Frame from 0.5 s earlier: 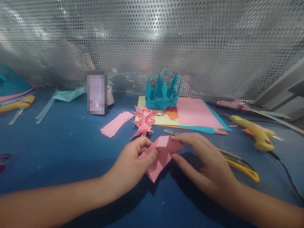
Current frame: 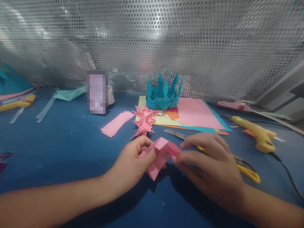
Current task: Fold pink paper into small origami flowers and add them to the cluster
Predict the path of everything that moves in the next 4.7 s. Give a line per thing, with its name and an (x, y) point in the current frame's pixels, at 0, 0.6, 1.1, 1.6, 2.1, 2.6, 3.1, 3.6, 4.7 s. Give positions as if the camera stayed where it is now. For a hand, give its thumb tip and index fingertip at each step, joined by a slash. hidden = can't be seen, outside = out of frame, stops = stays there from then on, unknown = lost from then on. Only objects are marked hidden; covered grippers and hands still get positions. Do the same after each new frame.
partly folded pink origami paper: (160, 156) (158, 160) (156, 164) (156, 164) (154, 164) (155, 160) (155, 162) (156, 163) (161, 169)
left hand: (161, 147)/(157, 152) (164, 160)/(158, 154) (162, 159)/(156, 152) (159, 163)/(156, 152) (162, 158)/(154, 152) (159, 158)/(152, 151) (162, 160)/(160, 155) (168, 162)/(163, 160) (161, 149)/(157, 154)
right hand: (181, 155)/(179, 162) (184, 184)/(168, 179) (179, 191)/(168, 187) (180, 189)/(168, 188) (178, 193)/(167, 189) (166, 155)/(162, 158) (163, 157)/(168, 163) (165, 156)/(171, 169) (171, 153)/(176, 162)

